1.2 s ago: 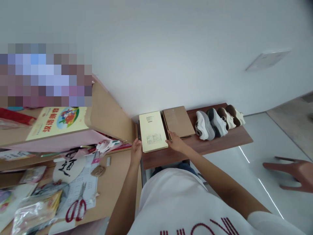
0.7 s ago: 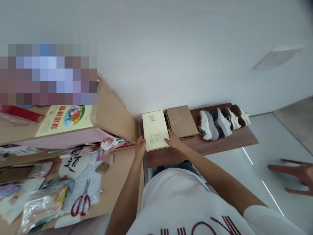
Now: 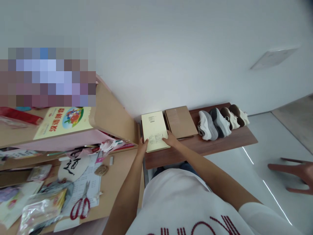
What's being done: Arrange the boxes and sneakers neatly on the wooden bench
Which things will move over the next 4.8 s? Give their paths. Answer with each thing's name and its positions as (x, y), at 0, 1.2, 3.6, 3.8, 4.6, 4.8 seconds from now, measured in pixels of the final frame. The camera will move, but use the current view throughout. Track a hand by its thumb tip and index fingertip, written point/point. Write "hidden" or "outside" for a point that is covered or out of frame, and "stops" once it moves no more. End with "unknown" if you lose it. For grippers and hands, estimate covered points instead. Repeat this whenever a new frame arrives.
left hand: (147, 139)/(143, 137) (150, 143)/(148, 142) (146, 141)/(151, 141) (143, 141)/(150, 141) (149, 139)/(147, 136) (146, 139)/(145, 135)
right hand: (162, 139)/(165, 130) (172, 133)/(177, 124) (163, 137)/(163, 137) (165, 138)/(163, 139) (156, 140)/(161, 131) (157, 139)/(160, 130)

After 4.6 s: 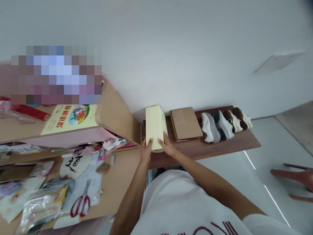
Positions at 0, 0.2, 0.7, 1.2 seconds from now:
cream shoe box: (156, 128) (156, 128) (157, 131) (163, 131)
left hand: (151, 139)/(150, 136) (148, 139)/(148, 135) (149, 144)/(150, 140) (153, 142)/(155, 143)
right hand: (158, 140)/(163, 132) (160, 140)/(162, 131) (163, 143)/(163, 135) (173, 141)/(173, 134)

